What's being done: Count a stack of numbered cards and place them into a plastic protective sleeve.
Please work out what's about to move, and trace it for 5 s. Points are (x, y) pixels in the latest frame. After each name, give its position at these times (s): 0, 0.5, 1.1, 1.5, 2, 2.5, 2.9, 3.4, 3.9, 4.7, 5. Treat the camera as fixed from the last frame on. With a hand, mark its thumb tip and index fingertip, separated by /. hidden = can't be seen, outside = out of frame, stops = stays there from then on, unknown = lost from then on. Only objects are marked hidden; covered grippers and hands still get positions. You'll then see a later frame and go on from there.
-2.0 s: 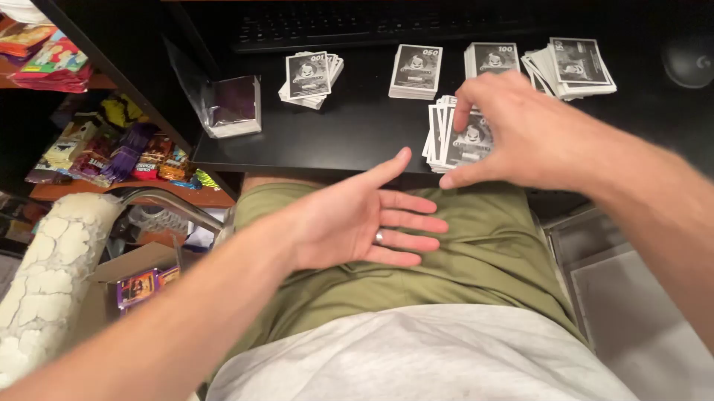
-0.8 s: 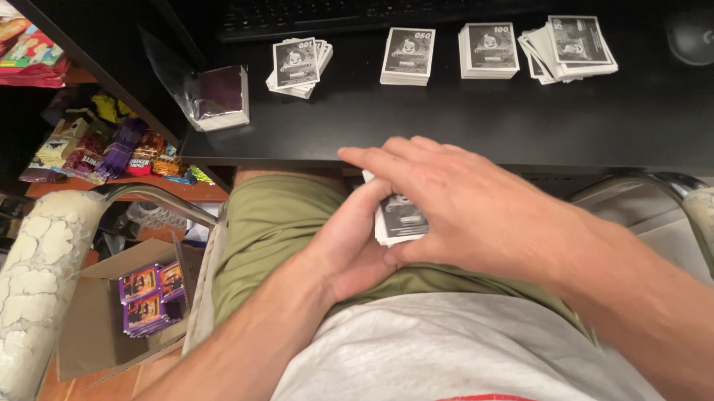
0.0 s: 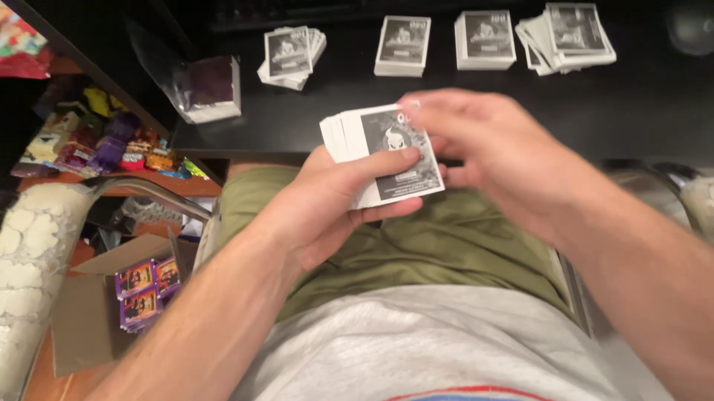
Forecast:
stack of black-and-white numbered cards: (385, 156) (392, 145) (398, 147) (396, 152) (402, 151) (404, 147) (400, 148) (398, 148) (404, 146) (401, 136) (401, 137)
left hand: (419, 157)/(421, 134) (401, 138)/(406, 122) (409, 144)/(412, 122) (419, 150)/(410, 127) (421, 143)/(411, 126) (419, 139)/(410, 120) (414, 138)/(410, 119) (419, 143)/(416, 117) (428, 153)/(423, 124) (406, 135)/(402, 111) (414, 139)/(405, 117)
right hand: (405, 113)/(388, 112) (411, 112)/(403, 137) (444, 86)/(419, 61) (381, 119)/(371, 149) (390, 113)/(393, 145) (416, 83)/(409, 109) (478, 70)/(446, 64) (460, 76)/(431, 76) (382, 120)/(390, 141) (423, 111)/(410, 92) (425, 89)/(412, 93)

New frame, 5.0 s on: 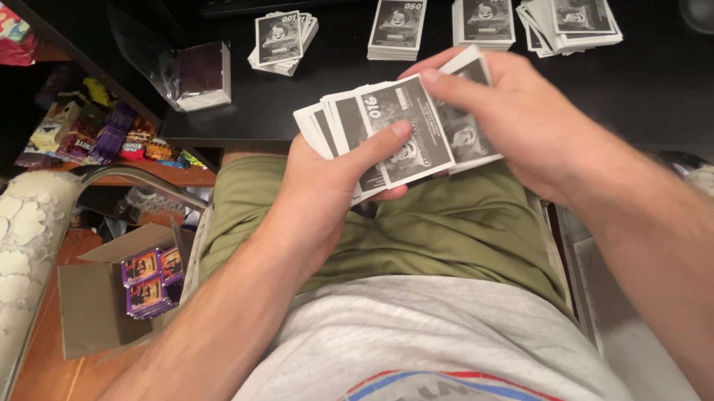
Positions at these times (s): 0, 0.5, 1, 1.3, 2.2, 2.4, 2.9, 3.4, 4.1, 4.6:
left hand: (407, 129)/(400, 107) (397, 121)/(391, 96) (399, 114)/(398, 95) (404, 121)/(401, 104) (402, 124)/(399, 102) (411, 128)/(400, 108) stops
right hand: (420, 77)/(407, 82) (457, 58)/(434, 41) (471, 55)/(432, 49) (405, 84)/(405, 80) (444, 80)/(426, 48) (400, 75)/(389, 77) (427, 62)/(404, 62) (466, 62)/(438, 39) (442, 67)/(414, 50) (471, 61)/(437, 39)

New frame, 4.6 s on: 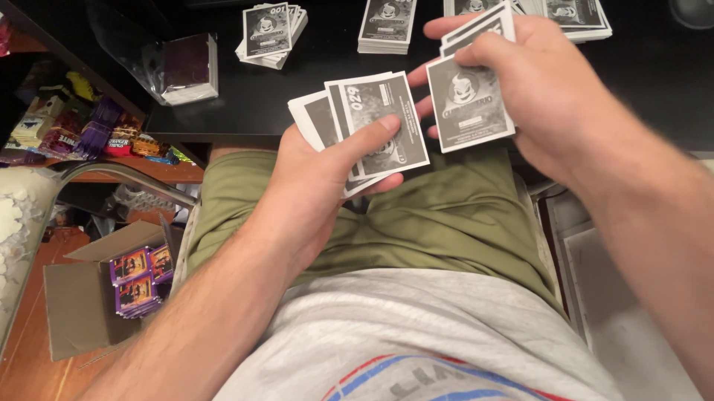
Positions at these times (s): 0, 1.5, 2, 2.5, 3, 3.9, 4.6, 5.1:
stack of black-and-white numbered cards: (379, 123) (394, 116) (395, 133) (396, 122) (398, 123) (400, 126) (395, 118) (391, 141)
left hand: (397, 122)/(394, 98) (402, 116)/(402, 94) (422, 126)/(432, 99) (396, 120)/(401, 103) (395, 121)/(401, 107) (409, 126)/(410, 113) (405, 123)/(402, 103) (420, 131)/(418, 105)
right hand: (462, 56)/(427, 34) (452, 59)/(431, 32) (460, 46)/(437, 32) (425, 78)/(405, 48) (415, 86)/(395, 68) (399, 97)/(387, 82) (448, 54)/(418, 38) (383, 98)/(385, 122)

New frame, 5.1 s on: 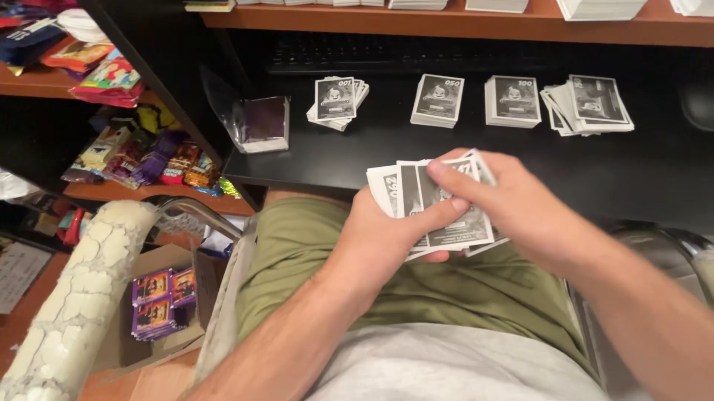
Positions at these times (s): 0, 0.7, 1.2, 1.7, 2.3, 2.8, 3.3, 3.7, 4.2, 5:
stack of black-and-white numbered cards: (435, 206) (428, 191) (420, 188) (425, 188) (433, 184) (417, 187) (424, 190) (430, 191) (430, 186) (425, 191)
left hand: (465, 204)/(461, 177) (432, 183)/(437, 176) (428, 182)/(429, 171) (441, 189)/(436, 173) (430, 184)/(437, 170) (433, 187)/(441, 172) (436, 195)/(437, 176) (434, 185)/(440, 176) (432, 186)/(437, 176) (442, 195)/(435, 174)
right hand: (431, 169)/(429, 187) (445, 159)/(427, 149) (428, 163)/(415, 148) (428, 164)/(418, 161) (451, 160)/(436, 135) (473, 152)/(457, 127) (471, 151)/(452, 134) (437, 165)/(422, 149) (448, 161)/(431, 140) (438, 156)/(422, 153)

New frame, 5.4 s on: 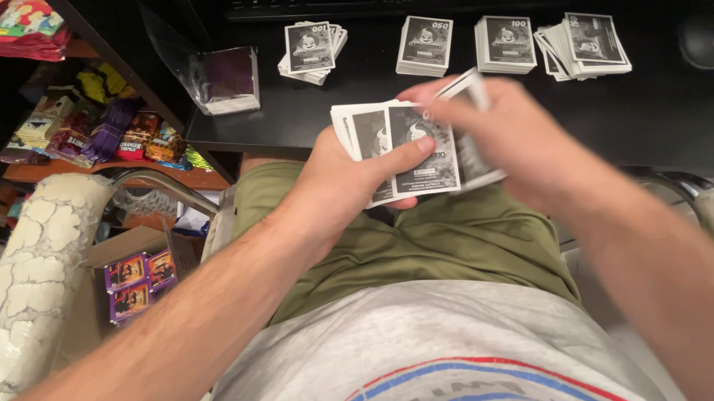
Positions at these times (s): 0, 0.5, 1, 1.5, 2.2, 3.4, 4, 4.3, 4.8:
stack of black-and-white numbered cards: (415, 147) (412, 148) (411, 150) (414, 151) (411, 146) (422, 135) (417, 136) (402, 133) (402, 135)
left hand: (430, 147)/(424, 124) (429, 148)/(417, 133) (427, 149)/(422, 131) (427, 150)/(424, 120) (424, 143)/(420, 128) (413, 129)/(418, 119) (413, 130)/(417, 121) (420, 135)/(414, 116) (415, 132)/(414, 118)
right hand: (421, 104)/(402, 102) (419, 106)/(400, 104) (404, 117)/(388, 117) (407, 122)/(399, 127) (476, 81)/(446, 73) (429, 107)/(415, 82) (425, 107)/(408, 85) (468, 81)/(433, 74) (481, 80)/(451, 66)

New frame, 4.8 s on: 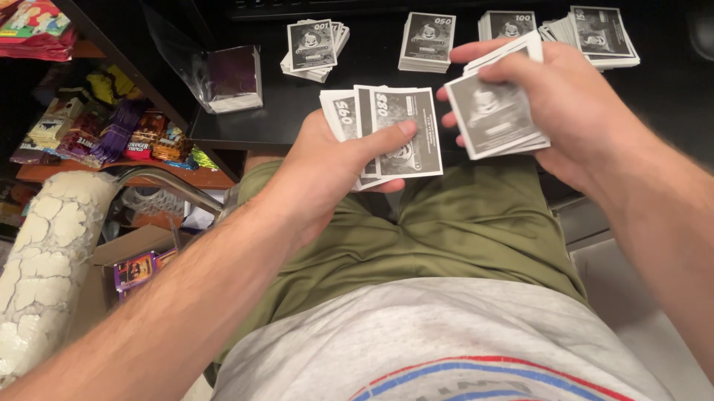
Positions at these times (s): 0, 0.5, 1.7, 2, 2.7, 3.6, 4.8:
stack of black-and-white numbered cards: (402, 131) (415, 132) (415, 130) (401, 134) (417, 115) (404, 128) (417, 130)
left hand: (414, 127)/(413, 114) (425, 135)/(422, 114) (421, 135)/(422, 109) (418, 137)/(414, 119) (408, 123)/(400, 109) (418, 128)/(408, 110) (421, 93)/(438, 117)
right hand: (481, 74)/(451, 60) (409, 102)/(400, 94) (413, 97)/(405, 93) (481, 70)/(444, 61) (444, 76)/(421, 63) (414, 90)/(397, 86) (429, 76)/(389, 70)

